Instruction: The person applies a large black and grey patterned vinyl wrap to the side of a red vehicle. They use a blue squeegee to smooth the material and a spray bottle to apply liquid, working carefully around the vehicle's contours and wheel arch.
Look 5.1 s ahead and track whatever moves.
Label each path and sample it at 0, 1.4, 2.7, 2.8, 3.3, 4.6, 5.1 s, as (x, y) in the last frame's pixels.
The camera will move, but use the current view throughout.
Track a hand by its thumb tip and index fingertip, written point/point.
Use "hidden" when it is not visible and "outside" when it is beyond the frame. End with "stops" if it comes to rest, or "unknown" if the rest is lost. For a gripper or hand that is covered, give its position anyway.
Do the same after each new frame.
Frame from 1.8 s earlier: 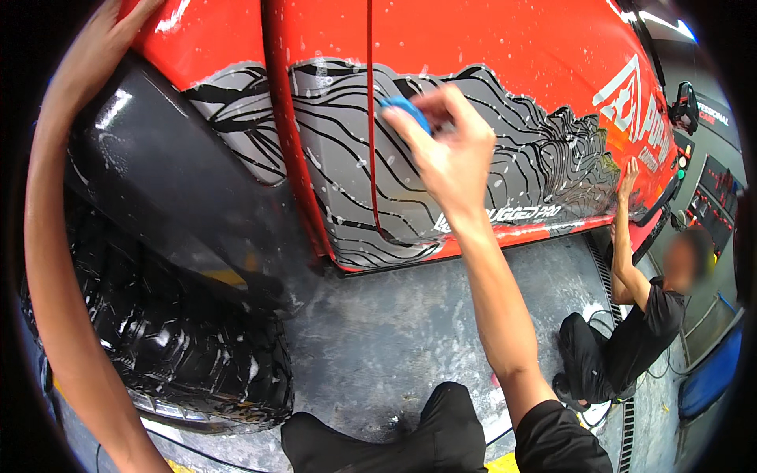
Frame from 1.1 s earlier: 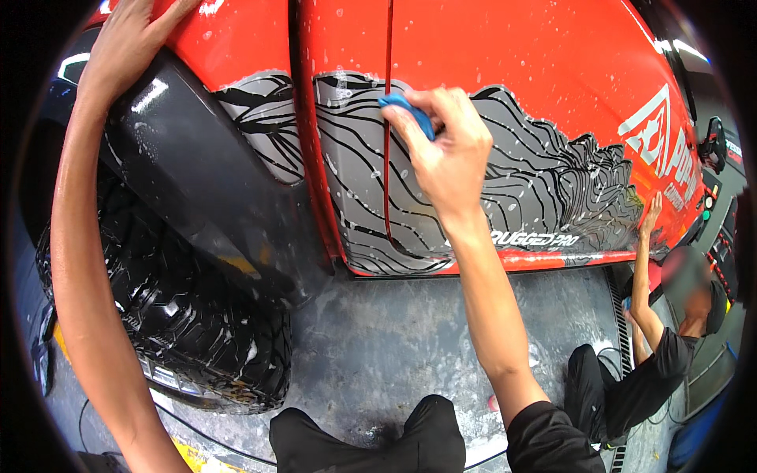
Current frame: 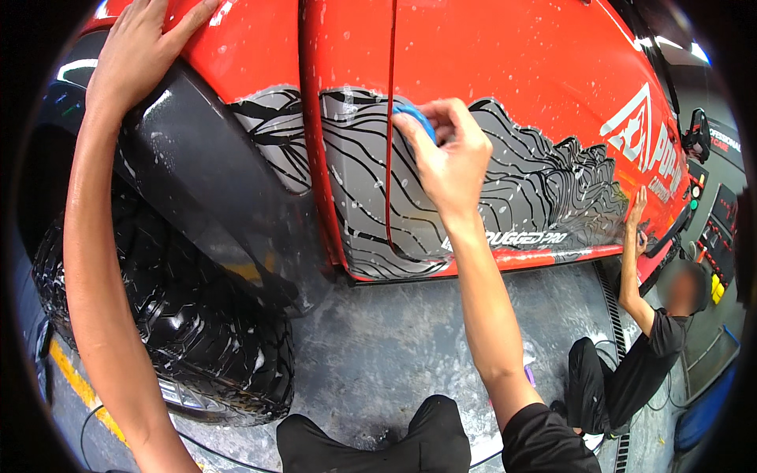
blue squeegee: (415, 119) (413, 101) (391, 113) (368, 113) (349, 118) (360, 81) (368, 100)
left hand: (215, 2)/outside (218, 3)/outside (217, 6)/outside (211, 6)/outside (216, 5)/outside (279, 76)/(274, 9) (276, 76)/(269, 9)
right hand: (402, 121)/(423, 123) (396, 106)/(418, 103) (378, 119)/(393, 103) (365, 121)/(379, 104) (350, 130)/(362, 113) (340, 95)/(340, 75) (346, 110)/(350, 89)

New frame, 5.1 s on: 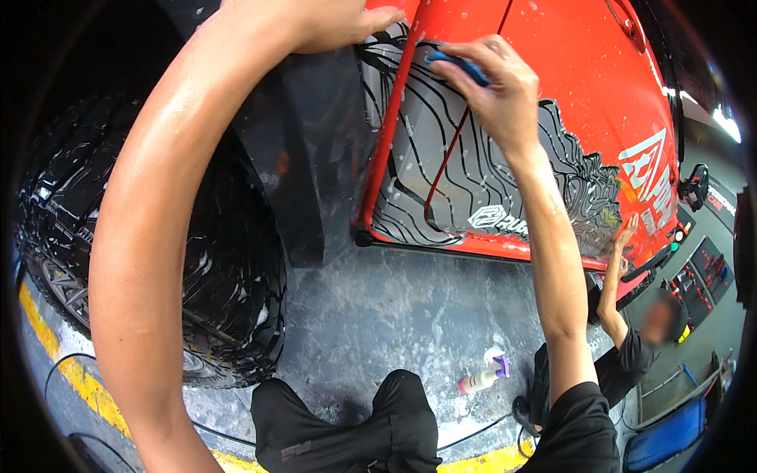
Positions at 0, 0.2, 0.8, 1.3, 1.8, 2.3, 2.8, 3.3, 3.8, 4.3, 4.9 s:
blue squeegee: (461, 65) (479, 70) (436, 40) (502, 52) (465, 114) (448, 101) (454, 113) (430, 116) (420, 106) (433, 122) (424, 100)
right hand: (436, 66)/(447, 49) (449, 70)/(463, 54) (421, 39)/(431, 31) (470, 45)/(488, 38) (443, 104)/(459, 99) (431, 98)/(446, 93) (436, 102)/(451, 99) (420, 112)/(437, 117) (414, 103)/(431, 106) (423, 111)/(440, 116) (418, 102)/(435, 108)

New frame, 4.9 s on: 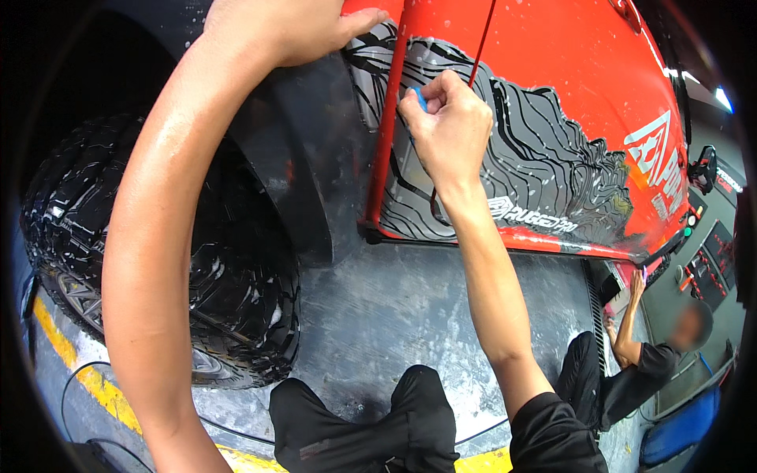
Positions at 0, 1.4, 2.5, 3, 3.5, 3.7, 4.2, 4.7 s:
blue squeegee: (420, 98) (463, 139) (424, 115) (435, 119) (444, 125) (451, 120) (444, 108) (467, 110)
right hand: (414, 101)/(431, 105) (437, 128)/(445, 117) (413, 110)/(426, 108) (420, 106)/(434, 109) (429, 112)/(444, 115) (436, 110)/(452, 113) (426, 97)/(442, 98) (445, 99)/(460, 99)

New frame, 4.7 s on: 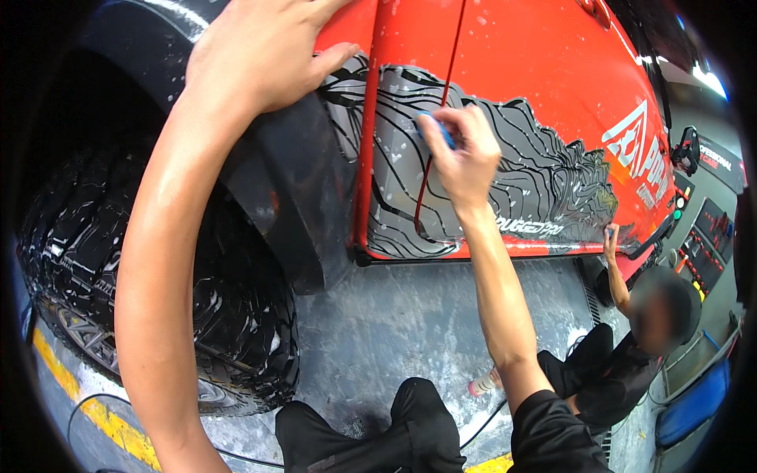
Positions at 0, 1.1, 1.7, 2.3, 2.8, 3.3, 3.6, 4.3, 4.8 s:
blue squeegee: (440, 129) (399, 143) (387, 139) (399, 166) (395, 138) (398, 134) (418, 126) (427, 129) (418, 118)
right hand: (417, 120)/(432, 119) (382, 130)/(393, 128) (374, 123)/(388, 124) (380, 148)/(395, 151) (383, 128)/(395, 130) (386, 125)/(398, 127) (401, 119)/(412, 113) (400, 120)/(411, 114) (395, 109)/(411, 104)

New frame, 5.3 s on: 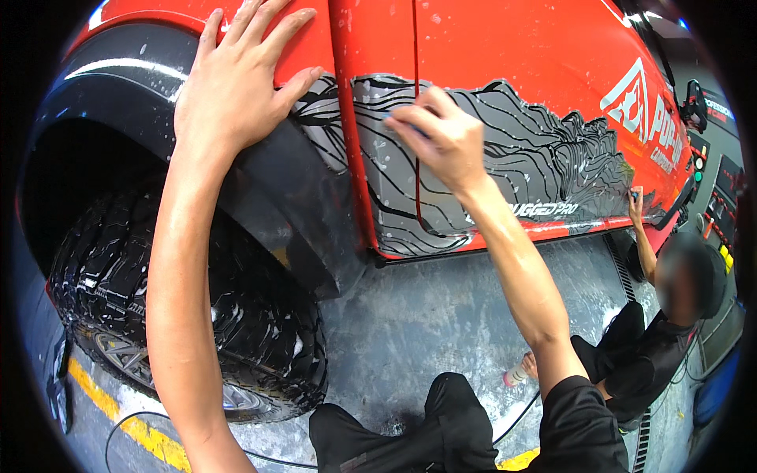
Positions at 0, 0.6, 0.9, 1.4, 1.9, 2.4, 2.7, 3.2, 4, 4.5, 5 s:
blue squeegee: (412, 127) (485, 151) (437, 136) (436, 132) (443, 143) (456, 258) (448, 320) (471, 206) (453, 127) (457, 137) (456, 141)
left hand: (327, 68)/(303, 10) (302, 66)/(306, 7) (301, 70)/(301, 11) (296, 69)/(302, 9) unknown
right hand: (387, 122)/(395, 117) (468, 138)/(477, 132) (416, 126)/(431, 122) (421, 124)/(435, 125) (424, 126)/(437, 126) (459, 244)/(456, 251) (438, 318)/(443, 313) (460, 203)/(463, 187) (445, 127)/(450, 111) stops

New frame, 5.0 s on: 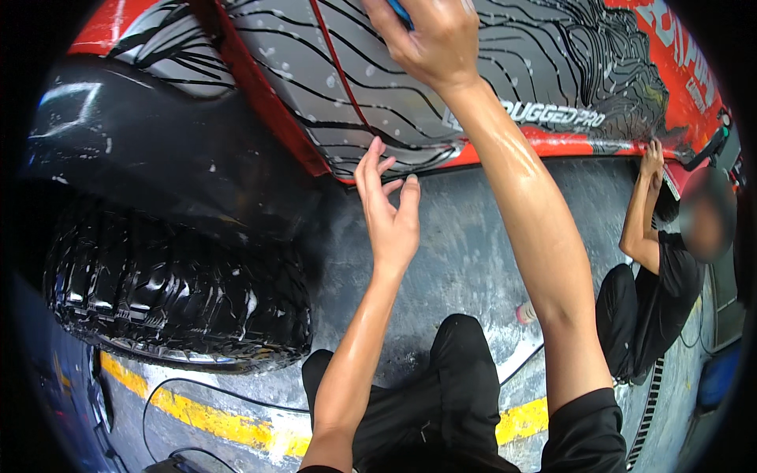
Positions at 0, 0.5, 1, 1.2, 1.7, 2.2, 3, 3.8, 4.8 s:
blue squeegee: (400, 11) (381, 13) (389, 45) (370, 8) (364, 19) (373, 21) outside outside outside
left hand: (408, 176)/(373, 136) (341, 36)/outside (324, 42)/outside (322, 42)/outside (324, 43)/outside (327, 44)/outside (328, 46)/(333, 1) (334, 8)/outside (330, 12)/outside
right hand: outside (361, 36)/(344, 5) (369, 62)/(345, 24) (357, 38)/outside (340, 36)/outside (354, 38)/outside (374, 4)/outside (402, 13)/outside (413, 14)/outside

